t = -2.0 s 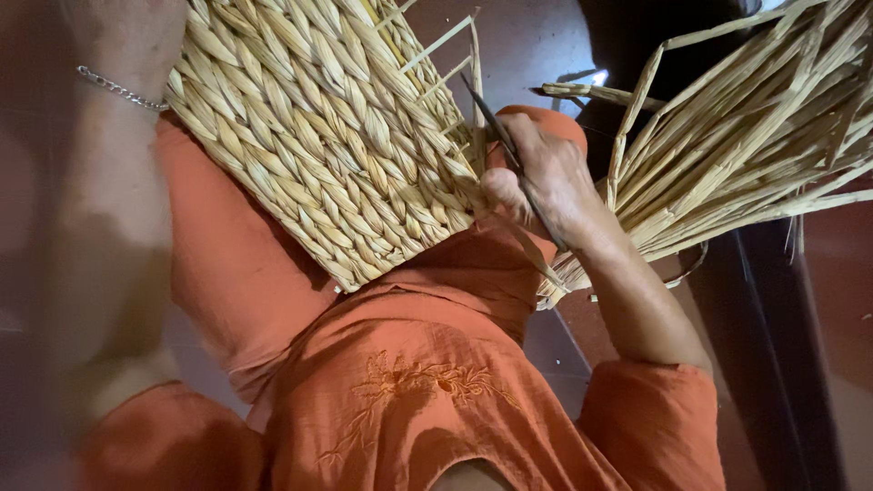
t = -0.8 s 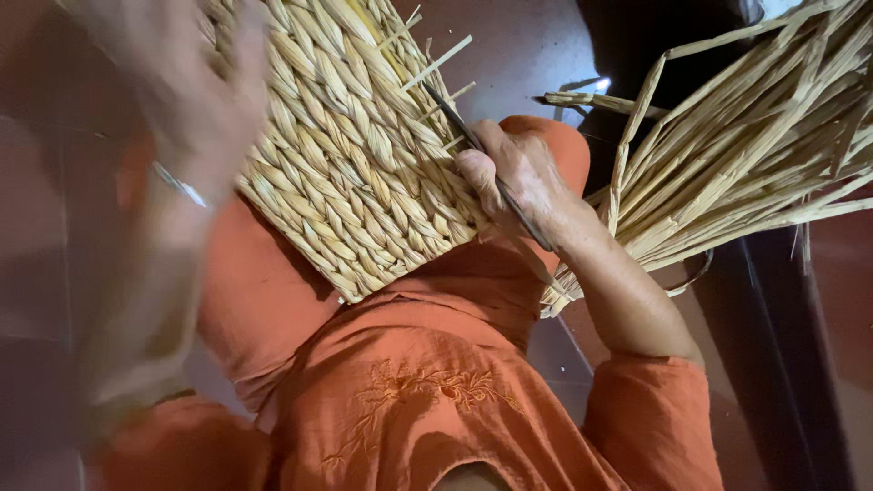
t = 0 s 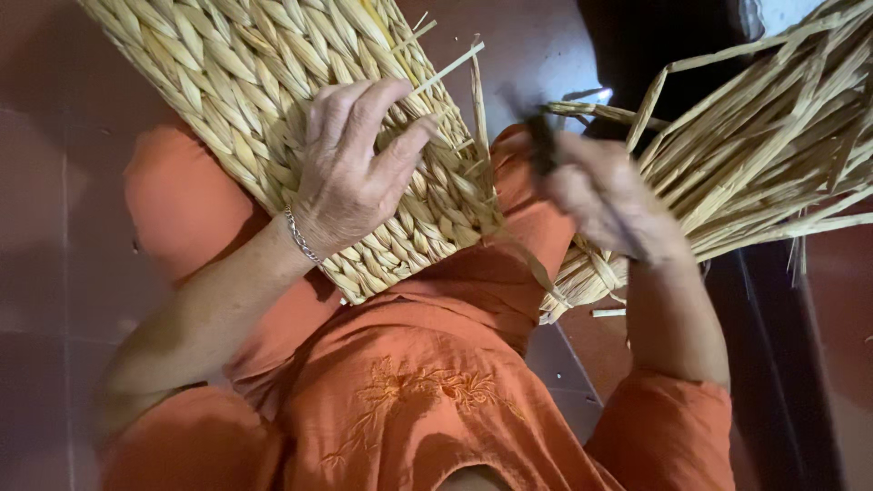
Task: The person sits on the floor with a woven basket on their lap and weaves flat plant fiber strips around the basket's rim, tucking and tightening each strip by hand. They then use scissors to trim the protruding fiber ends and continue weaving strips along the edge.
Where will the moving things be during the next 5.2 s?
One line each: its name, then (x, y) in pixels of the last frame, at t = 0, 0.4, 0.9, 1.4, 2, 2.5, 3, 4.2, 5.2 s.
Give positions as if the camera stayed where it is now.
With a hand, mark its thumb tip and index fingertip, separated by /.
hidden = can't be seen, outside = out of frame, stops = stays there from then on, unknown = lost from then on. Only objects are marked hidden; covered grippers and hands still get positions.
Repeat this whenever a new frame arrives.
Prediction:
woven basket: (307, 130) (304, 128) (305, 128) (307, 128) (307, 128) (308, 122) (309, 120) (297, 103) (291, 87)
black metal scissors: (566, 170) (502, 151) (491, 144) (485, 146) (492, 136) (481, 115) (474, 110) (449, 44) (449, 15)
left hand: (417, 140)/(428, 116) (419, 143)/(432, 117) (420, 141)/(430, 115) (419, 144)/(425, 116) (420, 152)/(419, 120) (413, 153)/(412, 129) (416, 153)/(418, 122) (416, 151)/(422, 115) (333, 31)/outside
right hand: (564, 130)/(522, 127) (487, 152)/(467, 115) (463, 125)/(462, 135) (465, 130)/(468, 149) (481, 116)/(479, 153) (445, 111)/(462, 100) (443, 93)/(462, 108) (415, 22)/(432, 45) outside/(427, 14)

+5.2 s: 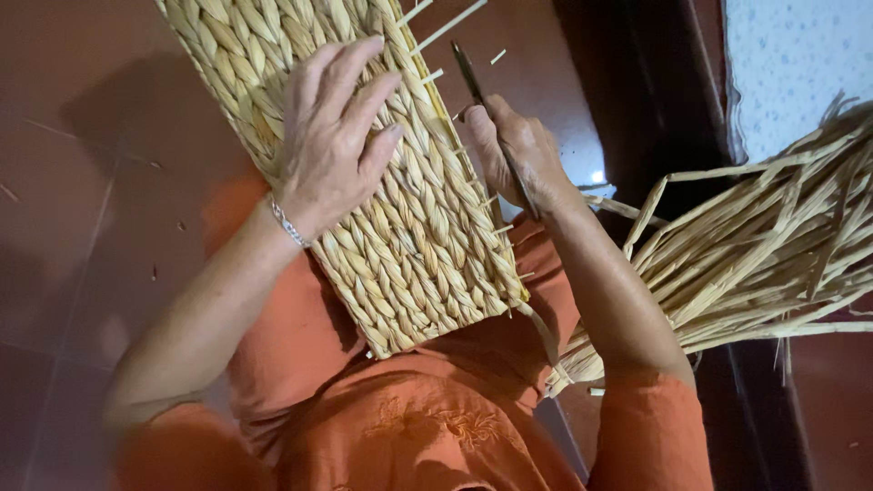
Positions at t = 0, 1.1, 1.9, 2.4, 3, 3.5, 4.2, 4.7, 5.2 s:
woven basket: (355, 164) (352, 154) (350, 147) (350, 141) (347, 140) stops
black metal scissors: (494, 125) (483, 96) (471, 91) (476, 63) (457, 53) (453, 54) (447, 45) (464, 39) (447, 19)
left hand: (398, 125)/(391, 87) (411, 128)/(410, 57) (414, 131)/(407, 70) (413, 127)/(407, 62) stops
right hand: (474, 111)/(474, 120) (464, 79)/(461, 99) (449, 48)/(448, 84) (447, 25)/(449, 60) (427, 7)/(429, 44) (425, 15)/(432, 52) (418, 0)/(429, 39) outside/(428, 37) outside/(408, 7)

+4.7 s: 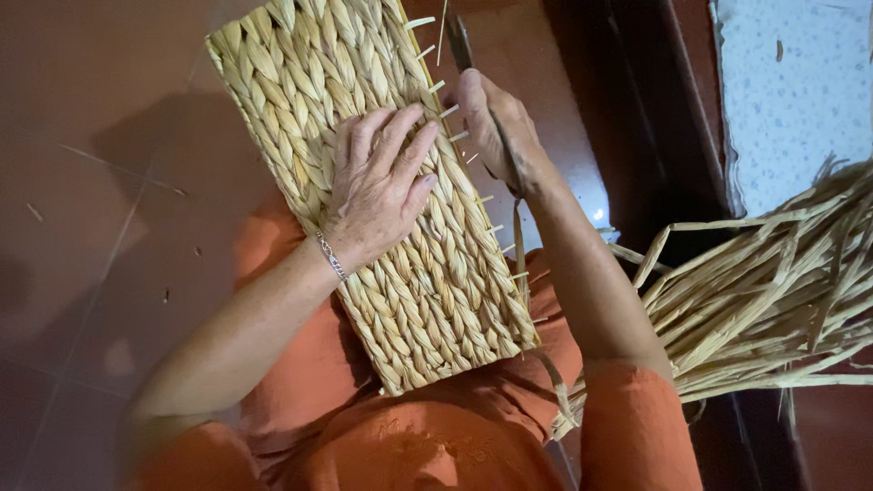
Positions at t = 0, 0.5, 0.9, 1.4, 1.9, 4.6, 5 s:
woven basket: (372, 190) (373, 186) (372, 185) (376, 185) (375, 186) (428, 224) (412, 236)
black metal scissors: (484, 106) (469, 90) (471, 78) (460, 65) (454, 65) (616, 247) (616, 247)
left hand: (431, 181)/(432, 125) (431, 182)/(433, 127) (433, 182)/(434, 125) (430, 184)/(433, 124) (432, 184)/(435, 127) (304, 59)/(287, 30) (232, 226)/(207, 219)
right hand: (467, 69)/(451, 101) (441, 46)/(434, 74) (455, 31)/(453, 84) (432, 25)/(431, 61) (429, 22)/(437, 73) (559, 333)/(597, 296) (588, 281)/(621, 249)

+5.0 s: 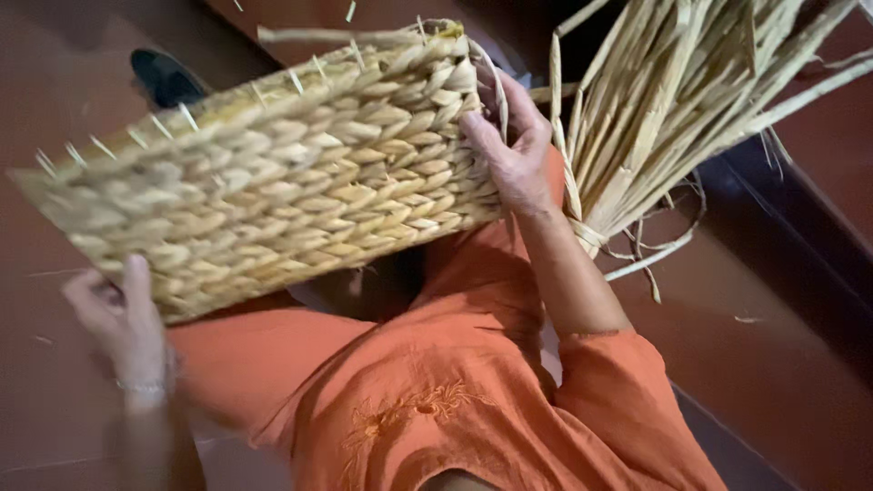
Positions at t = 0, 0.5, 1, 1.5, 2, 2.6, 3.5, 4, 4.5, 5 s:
woven basket: (280, 177) (294, 181) (313, 191) (311, 193) (302, 187) stops
left hand: (133, 262)/(112, 269) (167, 302)/(135, 321) (349, 136)/(342, 108) (393, 153)/(401, 150) (415, 131)/(427, 118) (397, 152)/(399, 133) (410, 139)/(413, 123) (422, 110)/(417, 99) (383, 145)/(397, 123) (382, 137)/(388, 133)
right hand: (465, 117)/(483, 64) (484, 116)/(476, 33) (478, 134)/(476, 84) (478, 152)/(446, 121) (468, 146)/(436, 124) (471, 153)/(435, 130) (471, 145)/(448, 126) (440, 133)/(428, 107) (445, 149)/(406, 125) (471, 135)/(446, 118)

